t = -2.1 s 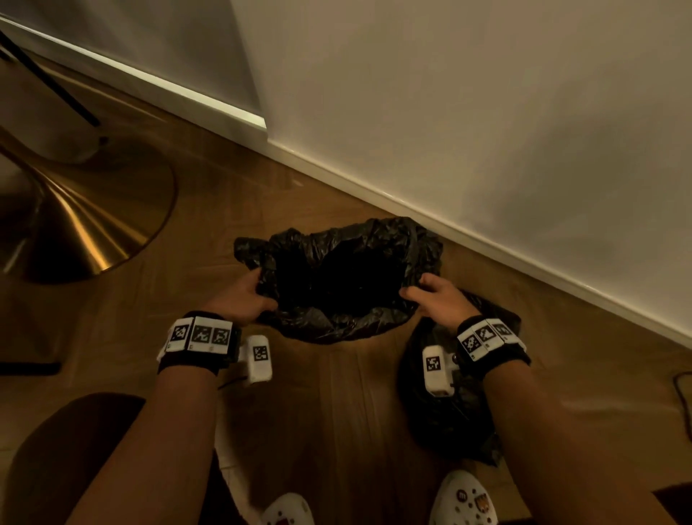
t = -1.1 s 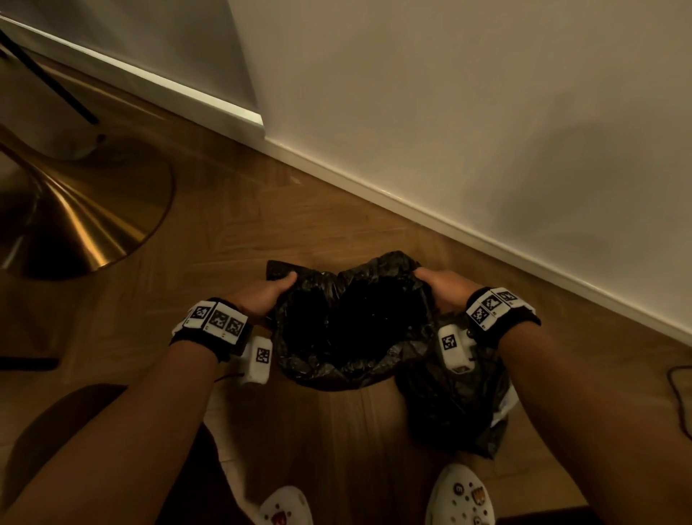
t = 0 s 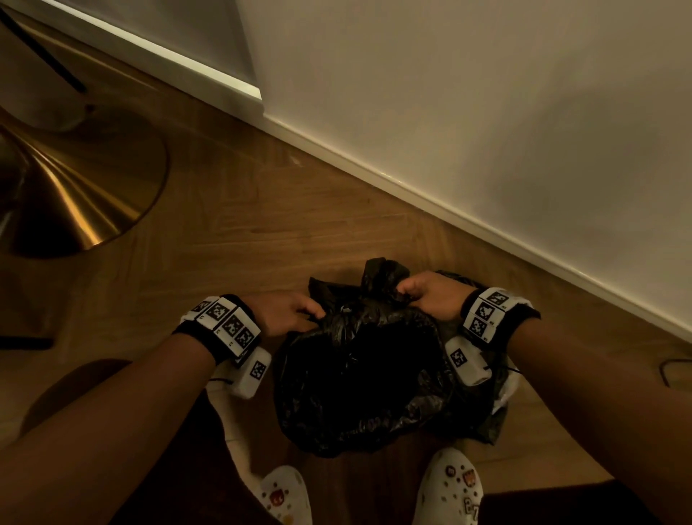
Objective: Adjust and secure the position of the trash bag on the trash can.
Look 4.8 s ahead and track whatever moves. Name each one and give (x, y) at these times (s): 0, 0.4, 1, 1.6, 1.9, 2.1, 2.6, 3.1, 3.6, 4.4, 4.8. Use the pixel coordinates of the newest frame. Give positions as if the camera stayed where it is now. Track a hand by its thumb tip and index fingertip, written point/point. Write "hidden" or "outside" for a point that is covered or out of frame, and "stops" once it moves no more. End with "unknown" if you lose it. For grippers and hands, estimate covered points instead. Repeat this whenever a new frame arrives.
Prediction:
black trash bag liner: (362, 363) (368, 366) (380, 416) (376, 418) (376, 419) (378, 427) (381, 436) (385, 441) (385, 446) (386, 451) (386, 456)
left hand: (317, 326)/(330, 328) (308, 325)/(322, 328) (330, 361)/(319, 376) (324, 362)/(335, 365) (338, 348)/(334, 363) (340, 362)/(341, 373) (337, 372)/(345, 371) (341, 359)/(350, 377) (343, 371)/(342, 361) (340, 388)/(357, 361) (345, 388)/(345, 381)
right hand: (403, 311)/(396, 313) (400, 288)/(403, 305) (393, 342)/(404, 328) (405, 345)/(385, 346) (386, 329)/(387, 343) (390, 349)/(395, 357) (396, 366)/(388, 361) (399, 355)/(412, 363) (393, 367)/(392, 352) (420, 365)/(392, 348) (410, 371)/(418, 368)

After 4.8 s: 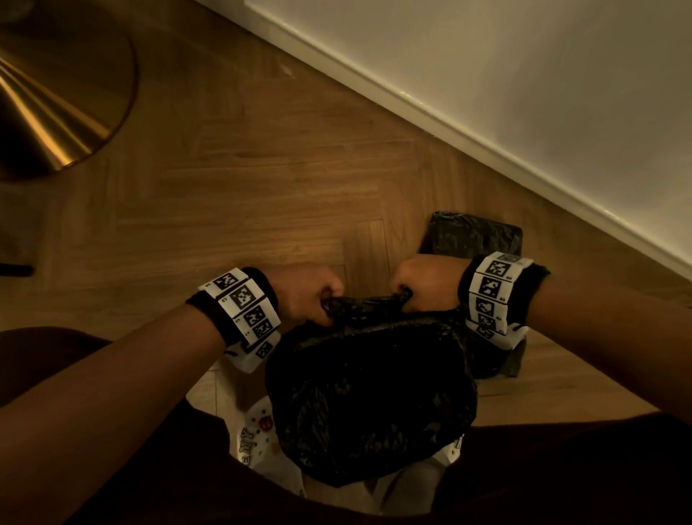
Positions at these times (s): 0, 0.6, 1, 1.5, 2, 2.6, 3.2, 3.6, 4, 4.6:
black trash bag liner: (371, 390) (372, 390) (371, 391) (371, 387) (349, 265) (361, 189) (354, 173) (363, 171) (365, 208) (377, 251)
left hand: (330, 322)/(331, 315) (322, 309)/(342, 321) (333, 323)/(333, 300) (333, 342)/(342, 318) (304, 218)/(313, 208) (267, 192)/(273, 188) (262, 187)/(271, 190) (293, 183)/(288, 148) (305, 214)/(304, 186) (301, 221)/(306, 210)
right hand: (402, 307)/(411, 305) (421, 300)/(401, 308) (413, 314)/(400, 306) (408, 304)/(406, 302) (403, 232)/(402, 215) (424, 155)/(419, 142) (426, 148)/(416, 134) (432, 154)/(417, 138) (431, 179)/(414, 168) (407, 194)/(430, 213)

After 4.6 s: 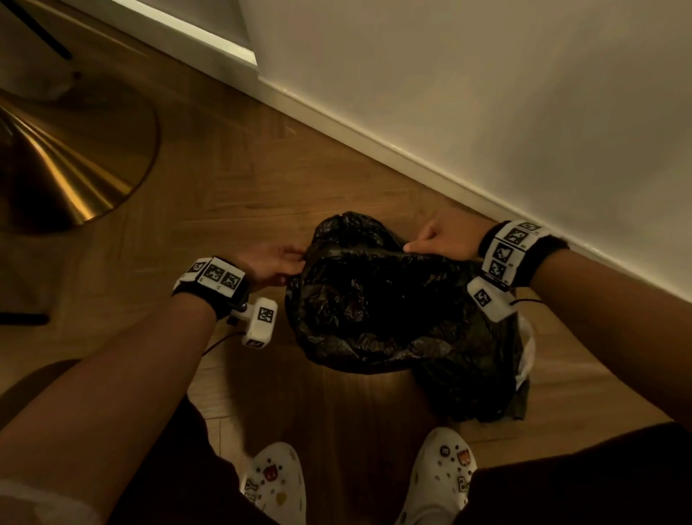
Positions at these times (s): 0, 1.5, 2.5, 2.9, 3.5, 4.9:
black trash bag liner: (378, 298) (385, 400) (389, 401) (366, 342) (376, 334) (364, 226)
left hand: (307, 271)/(311, 260) (330, 338)/(341, 330) (344, 350)/(356, 334) (332, 294)/(332, 289) (326, 341)/(319, 316) (297, 241)/(295, 229)
right hand: (404, 245)/(426, 263) (426, 334)/(421, 333) (423, 345)/(406, 328) (408, 292)/(404, 282) (420, 322)/(448, 286) (422, 256)/(442, 244)

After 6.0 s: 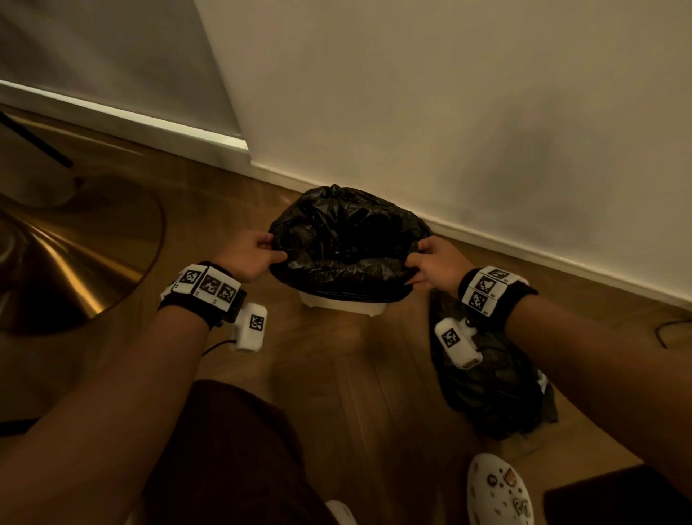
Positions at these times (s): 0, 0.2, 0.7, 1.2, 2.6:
black trash bag liner: (348, 242) (314, 224) (260, 200) (223, 188) (187, 171)
small white trash can: (343, 303) (310, 288) (260, 264) (226, 244) (212, 223)
left hand: (287, 254)/(288, 245) (250, 224)/(256, 221) (187, 205)/(195, 197) (156, 198)/(164, 187) (125, 177)/(122, 162)
right hand: (404, 263)/(409, 248) (378, 236)/(380, 229) (320, 214)/(319, 210) (273, 203)/(278, 196) (238, 187)/(247, 183)

